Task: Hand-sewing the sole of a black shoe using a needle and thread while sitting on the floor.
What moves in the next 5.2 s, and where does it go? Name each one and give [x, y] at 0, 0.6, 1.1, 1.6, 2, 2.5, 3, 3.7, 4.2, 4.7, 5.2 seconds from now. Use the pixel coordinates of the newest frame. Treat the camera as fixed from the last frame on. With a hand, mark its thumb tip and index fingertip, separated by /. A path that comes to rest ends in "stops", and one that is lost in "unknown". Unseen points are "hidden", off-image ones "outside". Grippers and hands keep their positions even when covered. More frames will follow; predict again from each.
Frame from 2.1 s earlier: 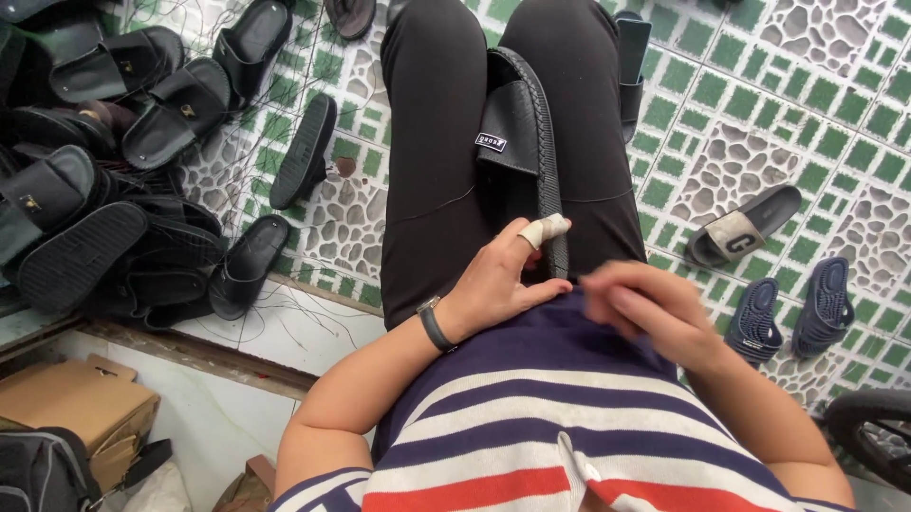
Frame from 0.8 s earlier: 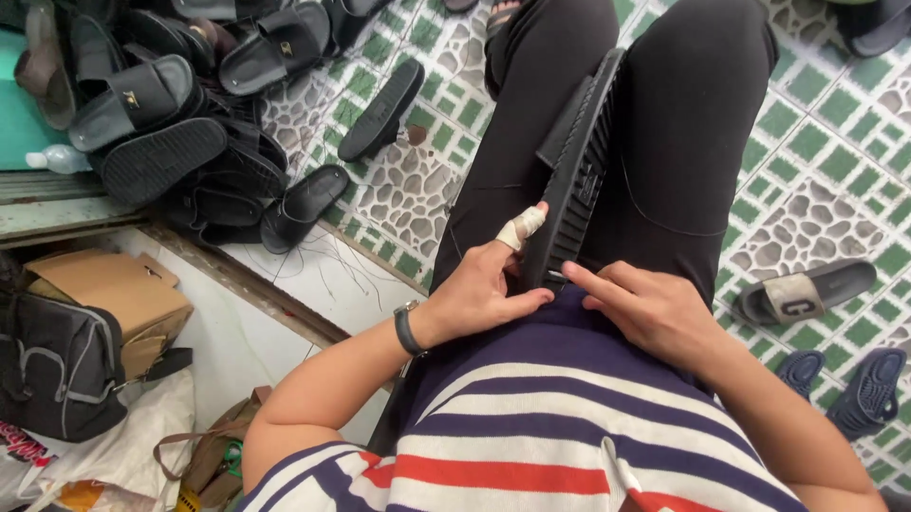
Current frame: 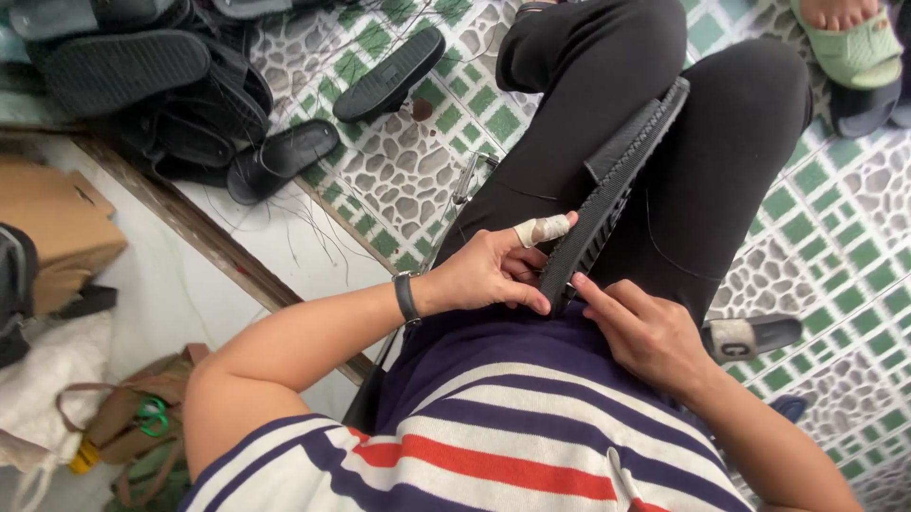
black slide sandal with white label: [615, 188] [611, 197] [615, 188] [611, 185] [611, 185] [611, 185] [607, 263] [616, 241] [626, 181] [610, 117] [595, 143]
wooden-handled sewing awl: [581, 293] [586, 300] [619, 303] [602, 300] [591, 297] [587, 295] [581, 302] [573, 311] [838, 444] [601, 273] hidden
long black sewing thread: [666, 259] [666, 259] [666, 259] [547, 283] [544, 289] [543, 285] [542, 285] [541, 286] [583, 272] [629, 256] [627, 233]
left hand: [552, 314]/[567, 221] [563, 329]/[581, 235] [566, 321]/[578, 232] [533, 291]/[516, 280] [541, 289]/[550, 281] [532, 291]/[544, 252] [523, 332]/[564, 302] [537, 313]/[575, 237] [542, 288]/[587, 209] [558, 277]/[572, 140] [562, 296]/[570, 162]
right hand: [591, 309]/[576, 275] [581, 316]/[580, 273] [597, 317]/[620, 279] [589, 314]/[606, 273] [581, 309]/[594, 278] [594, 317]/[583, 281] [578, 346]/[564, 311] [585, 343]/[591, 303] outside [599, 288]/[608, 231] [618, 274]/[595, 249]

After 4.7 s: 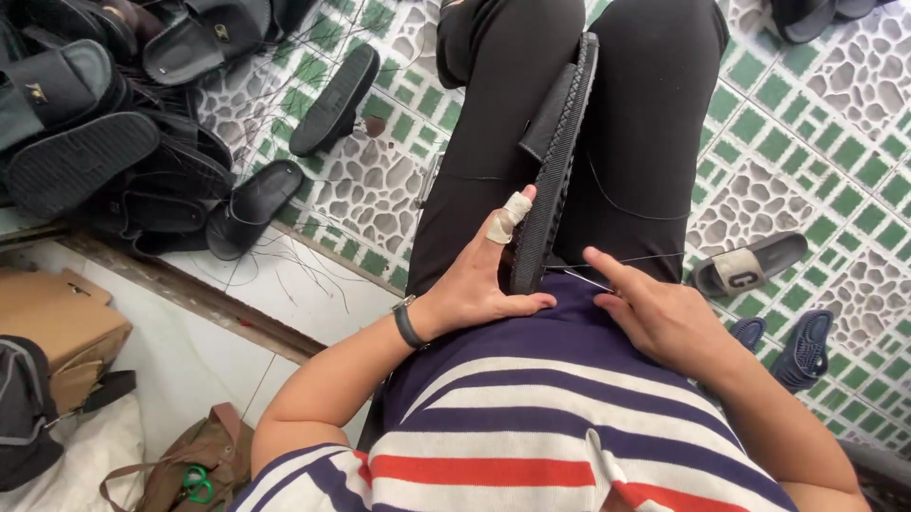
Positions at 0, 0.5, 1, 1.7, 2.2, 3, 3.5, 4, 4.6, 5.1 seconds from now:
black slide sandal with white label: [558, 159] [554, 182] [571, 198] [675, 231] [656, 235] [653, 232] [653, 232] [621, 222] [619, 237] [622, 245]
wooden-handled sewing awl: [604, 287] hidden hidden hidden [696, 265] outside [689, 265] [695, 256] stops
long black sewing thread: [626, 259] [615, 238] [626, 290] [636, 269] [643, 254] [697, 326] [505, 216] [493, 190] stops
left hand: [562, 307]/[534, 181] [573, 324]/[539, 198] [594, 285]/[559, 201] [645, 303]/[637, 284] [655, 286]/[665, 204] [628, 264]/[633, 248] [449, 203]/[447, 137] [627, 255]/[640, 203] [632, 253]/[643, 203] [631, 255]/[648, 200]
right hand: [607, 302]/[597, 246] [621, 282]/[590, 264] [784, 246]/[777, 216] [733, 206]/[741, 188] [662, 264]/[665, 263] outside [701, 270]/[677, 239] [707, 263]/[660, 223] [708, 270]/[665, 231] [706, 259]/[664, 222]

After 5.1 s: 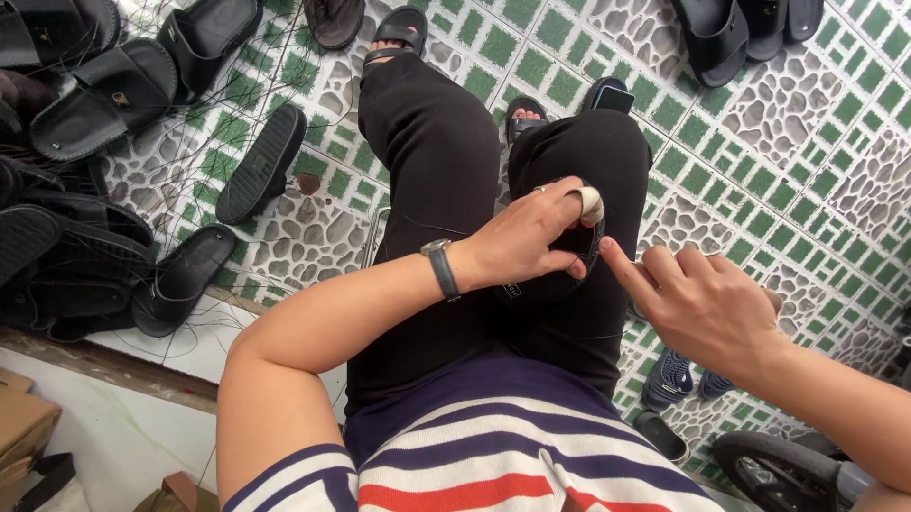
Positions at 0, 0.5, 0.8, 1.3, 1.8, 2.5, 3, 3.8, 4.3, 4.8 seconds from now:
black slide sandal with white label: [572, 247] [545, 237] [545, 237] [545, 237] [545, 237] [546, 219] [556, 216] [557, 234] [563, 216] [553, 218]
wooden-handled sewing awl: [641, 267] [604, 258] [599, 248] [597, 258] [611, 255] [656, 287] [642, 285] [618, 283] [614, 267] [610, 252]
long black sewing thread: [427, 225] [528, 243] [541, 234] [460, 224] [549, 264] [605, 272] [555, 279] [542, 257] [540, 247] [538, 237]
left hand: [578, 276]/[590, 224] [469, 227]/[474, 193] [494, 234]/[469, 228] [564, 276]/[584, 262] [552, 251]/[547, 209] [579, 264]/[598, 225] [560, 304]/[578, 230] [540, 261]/[514, 264] [572, 249]/[575, 239] [502, 226]/[508, 186]
right hand: [648, 269]/[608, 235] [604, 273]/[608, 248] [597, 255]/[624, 257] [601, 266]/[595, 242] [608, 255]/[591, 236] [681, 314]/[647, 266] [567, 281]/[560, 266] [606, 259]/[582, 239] [594, 264]/[586, 222] [623, 257]/[589, 231]

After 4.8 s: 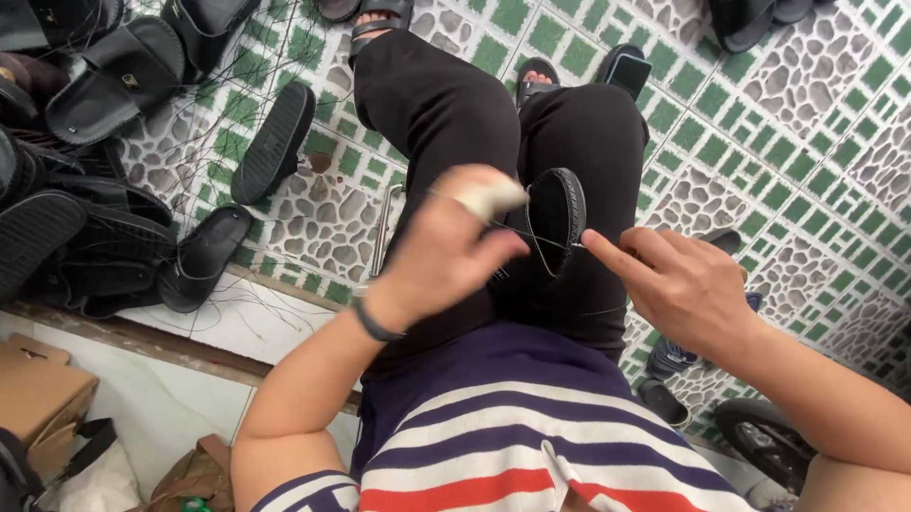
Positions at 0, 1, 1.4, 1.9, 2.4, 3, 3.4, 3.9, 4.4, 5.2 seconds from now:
black slide sandal with white label: [548, 230] [548, 230] [548, 230] [548, 230] [548, 230] [542, 209] [569, 227] [540, 244] [551, 231] [552, 194]
wooden-handled sewing awl: [615, 252] [595, 254] [656, 259] [628, 250] [596, 252] [647, 256] [650, 268] [883, 277] [613, 253] [636, 259]
long black sewing thread: [538, 239] [552, 270] [542, 269] [563, 247] [549, 247] [463, 214] [567, 250] [744, 234] [560, 254] [545, 261]
left hand: [501, 230]/[506, 189] [562, 260]/[567, 235] [539, 251]/[538, 210] [556, 264]/[546, 212] [559, 261]/[550, 261] [589, 273]/[584, 215] [576, 272]/[574, 207] [437, 195]/[437, 195] [548, 257]/[539, 238] [553, 268]/[552, 287]
right hand: [628, 255]/[593, 230] [603, 265]/[593, 239] [666, 276]/[633, 230] [640, 263]/[600, 231] [608, 254]/[562, 221] [676, 275]/[617, 231] [611, 273]/[599, 272] [821, 285]/[824, 257] [606, 266]/[594, 220] [602, 245]/[578, 227]

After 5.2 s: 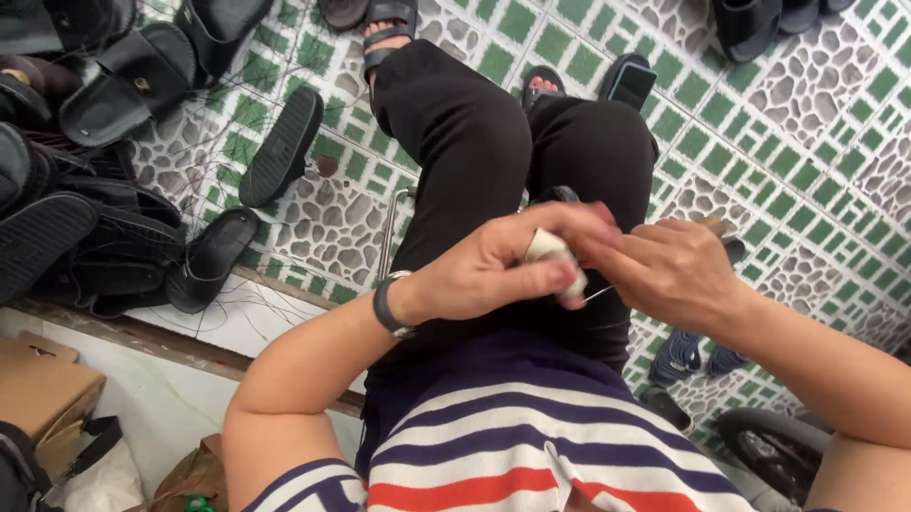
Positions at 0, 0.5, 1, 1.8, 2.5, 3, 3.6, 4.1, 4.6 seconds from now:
black slide sandal with white label: [558, 202] [558, 202] [565, 248] [567, 227] [567, 227] [567, 227] [557, 227] [564, 225] [548, 241]
wooden-handled sewing awl: [641, 267] [636, 277] [638, 268] [611, 260] [624, 263] [633, 258] [643, 252] [638, 260] [631, 261]
long black sewing thread: [552, 267] [542, 271] [444, 218] [463, 225] [557, 270] [551, 257] [544, 242] [589, 251] [552, 266]
left hand: [561, 273]/[559, 292] [515, 232]/[514, 224] [565, 282]/[566, 231] [555, 279]/[576, 270] [549, 259]/[542, 207] [564, 252]/[561, 203] [564, 263]/[558, 191] [582, 245]/[574, 193] [547, 245]/[531, 218]
right hand: [607, 253]/[583, 234] [621, 278]/[619, 244] [631, 275]/[596, 244] [612, 277]/[610, 242] [623, 276]/[585, 232] [637, 261]/[600, 226] [606, 270]/[602, 257] [610, 263]/[604, 266] [670, 233]/[678, 259]

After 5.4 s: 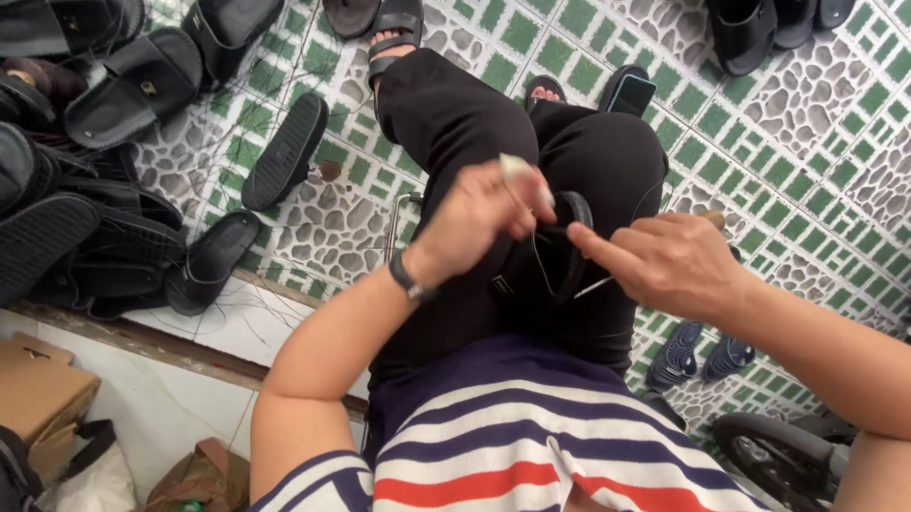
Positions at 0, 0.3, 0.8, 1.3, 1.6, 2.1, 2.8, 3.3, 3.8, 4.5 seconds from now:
black slide sandal with white label: [549, 253] [560, 223] [553, 248] [571, 239] [567, 233] [567, 233] [556, 230] [562, 233] [544, 254] [537, 306]
wooden-handled sewing awl: [626, 272] [636, 269] [630, 254] [657, 256] [609, 253] [628, 254] [675, 263] hidden hidden [581, 283]
long black sewing thread: [542, 267] [441, 231] [548, 256] [508, 234] [482, 221] [574, 259] [601, 254] [557, 274] [551, 241] hidden
left hand: [543, 198]/[551, 213] [565, 264]/[559, 243] [545, 268]/[541, 225] [588, 269]/[575, 226] [562, 278]/[566, 274] [567, 268]/[564, 211] [578, 265]/[594, 227] [558, 295]/[561, 215] [389, 130]/[374, 104] [555, 284]/[564, 240]
right hand: [612, 255]/[579, 232] [599, 281]/[585, 234] [635, 265]/[591, 235] [635, 264]/[602, 229] [613, 271]/[609, 237] [624, 272]/[602, 242] [718, 292]/[633, 245] [572, 280]/[561, 268] outside/[874, 163] [581, 274]/[557, 256]

